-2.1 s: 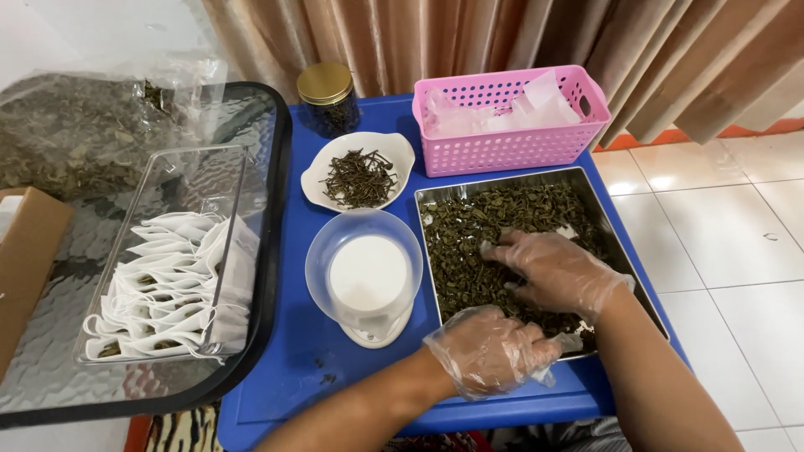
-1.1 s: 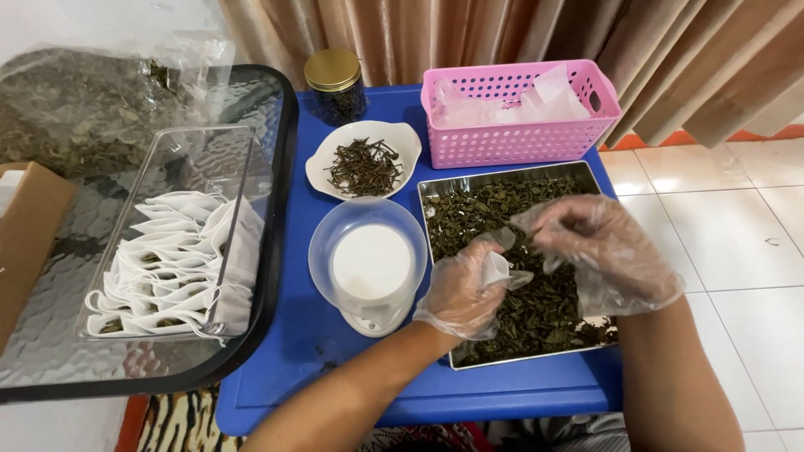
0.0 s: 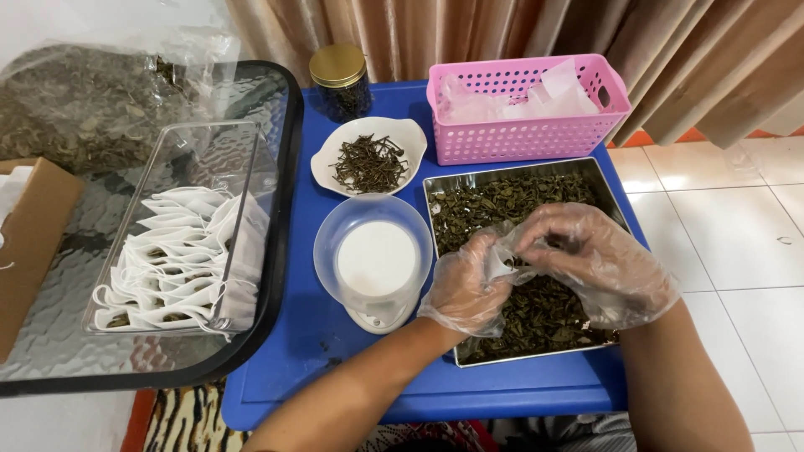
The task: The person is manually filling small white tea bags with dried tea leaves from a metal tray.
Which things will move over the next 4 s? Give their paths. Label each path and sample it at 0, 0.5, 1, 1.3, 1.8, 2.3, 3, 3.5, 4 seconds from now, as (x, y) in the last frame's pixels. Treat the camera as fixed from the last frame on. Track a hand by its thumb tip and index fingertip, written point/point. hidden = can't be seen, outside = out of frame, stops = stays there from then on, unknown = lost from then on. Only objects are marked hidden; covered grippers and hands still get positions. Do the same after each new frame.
left hand: (508, 272)/(500, 241) (509, 268)/(495, 245) (515, 269)/(500, 239) (517, 267)/(502, 234) (518, 268)/(499, 231) (509, 273)/(495, 234) (524, 262)/(504, 224) (499, 261)/(479, 227) (500, 266)/(484, 227)
right hand: (519, 260)/(510, 258) (514, 257)/(508, 259) (521, 250)/(510, 250) (517, 247)/(510, 242) (508, 248)/(505, 243) (514, 232)/(509, 243) (505, 263)/(501, 267) (523, 243)/(516, 235) (524, 235)/(511, 232)

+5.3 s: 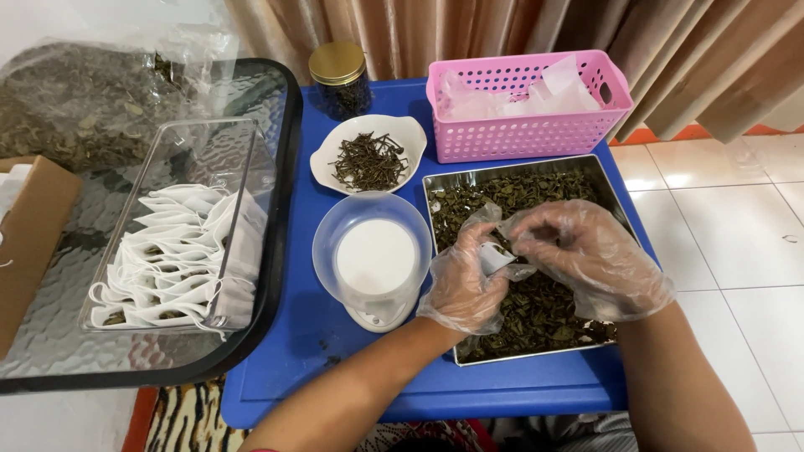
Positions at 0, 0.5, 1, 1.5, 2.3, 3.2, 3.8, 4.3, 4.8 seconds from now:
small white tea bag: (494, 257) (489, 259) (501, 240) (504, 241) (508, 241) (509, 246) (512, 252) stops
left hand: (505, 271)/(495, 229) (500, 267)/(485, 224) (506, 249)/(487, 222) (504, 242)/(492, 243) (500, 244)/(492, 246) (504, 248)/(498, 247) (497, 251)/(498, 255) stops
right hand: (514, 237)/(506, 233) (501, 262)/(494, 265) (522, 232)/(511, 233) (522, 238)/(510, 236) (538, 225)/(526, 224) (556, 277)/(571, 278) (553, 229)/(530, 222) (540, 244)/(537, 233) (535, 243)/(527, 234)

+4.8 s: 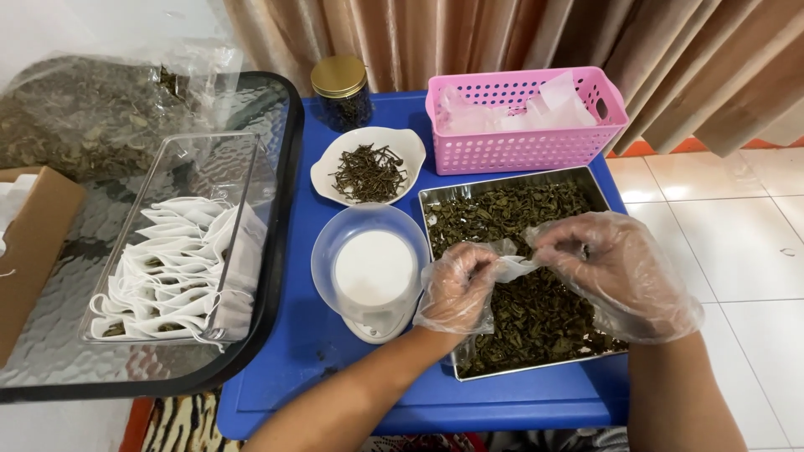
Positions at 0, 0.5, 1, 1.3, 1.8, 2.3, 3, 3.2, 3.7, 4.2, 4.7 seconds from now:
small white tea bag: (515, 267) (506, 266) (498, 263) (499, 266) (499, 266) (504, 257) (503, 261) (504, 261) (506, 265) stops
right hand: (535, 256)/(527, 247) (529, 256)/(512, 250) (509, 275)/(493, 257) (508, 267)/(500, 264) (508, 281)/(505, 282) (517, 269)/(528, 274) (541, 261)/(525, 253) (548, 245)/(532, 237) (521, 249)/(514, 242) (523, 252)/(515, 248) (526, 248)/(521, 246)

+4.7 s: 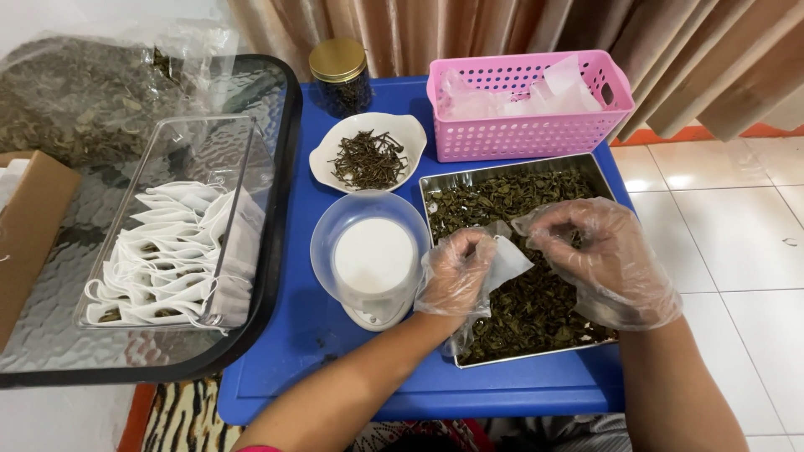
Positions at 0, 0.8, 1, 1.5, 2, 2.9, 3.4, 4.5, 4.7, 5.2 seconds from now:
small white tea bag: (507, 260) (509, 259) (509, 259) (509, 261) (505, 262) (508, 263) (499, 260) (500, 260) (500, 261) (490, 264)
left hand: (492, 245)/(494, 248) (495, 243)/(495, 246) (494, 242)/(494, 246) (492, 241)/(493, 244) (499, 246)/(499, 249) (501, 250)/(497, 248) (494, 243)/(492, 244) (492, 245)/(486, 243) (488, 245)/(483, 243) (481, 237)/(475, 234)
right hand: (530, 237)/(524, 235) (524, 238)/(522, 231) (526, 237)/(524, 231) (524, 235)/(518, 231) (512, 237)/(510, 231) (510, 238)/(508, 233) (511, 253)/(504, 242) (510, 249)/(507, 240) (515, 241)/(510, 254) (502, 256)/(495, 254)

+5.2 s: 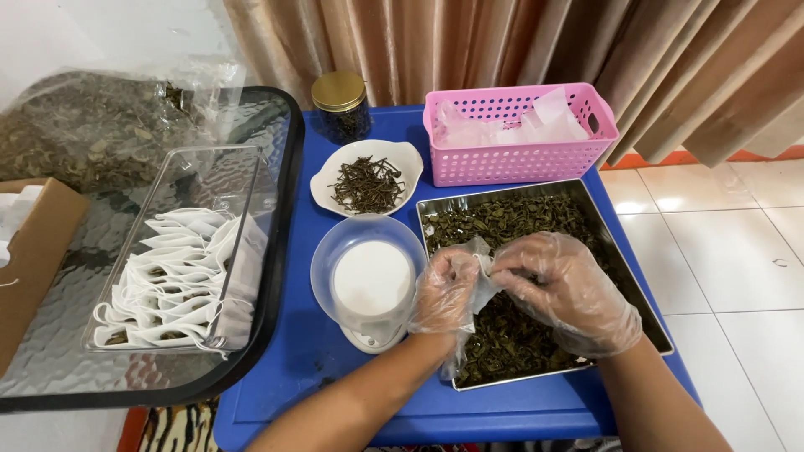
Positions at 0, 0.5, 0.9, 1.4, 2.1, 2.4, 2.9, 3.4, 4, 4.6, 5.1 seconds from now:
small white tea bag: (485, 284) (484, 288) (504, 293) (496, 293) (496, 283) (500, 287) (506, 283) (504, 277) (486, 286) (502, 283) (508, 288)
left hand: (476, 258)/(470, 255) (473, 268)/(466, 266) (499, 272)/(490, 266) (487, 278)/(483, 274) (494, 281)/(489, 277) (492, 282)/(491, 281) (500, 281)/(495, 278) (494, 273)/(492, 273) (485, 264)/(482, 268) (485, 271)/(483, 269) (490, 275)/(490, 273)
right hand: (496, 276)/(489, 274) (492, 282)/(477, 268) (514, 276)/(500, 268) (508, 285)/(493, 276) (496, 295)/(494, 284) (504, 298)/(502, 287) (511, 279)/(499, 269) (517, 270)/(508, 253) (481, 358)/(494, 328) (538, 250)/(523, 230) (549, 236)/(531, 226)

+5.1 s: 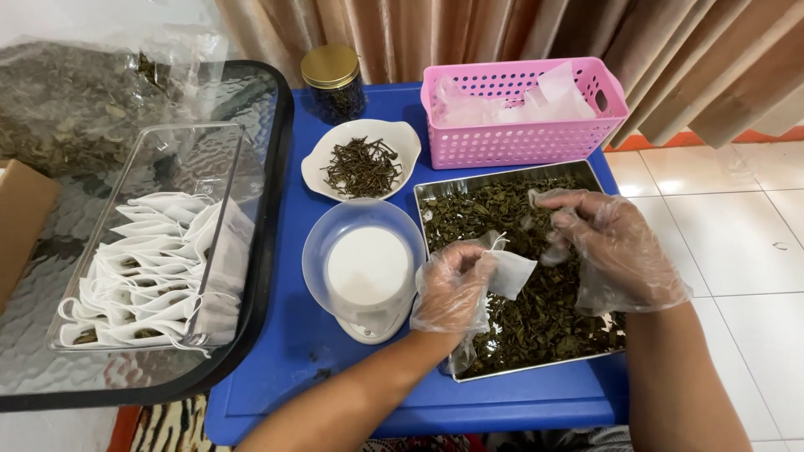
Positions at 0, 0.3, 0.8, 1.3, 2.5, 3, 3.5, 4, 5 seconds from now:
right hand: (555, 219)/(536, 207) (556, 219)/(541, 211) (553, 227)/(531, 220) (546, 241)/(543, 237) (516, 253)/(515, 255) (513, 262)/(514, 262) (519, 260)/(520, 254) (514, 258)/(512, 257) (518, 265)/(499, 258)

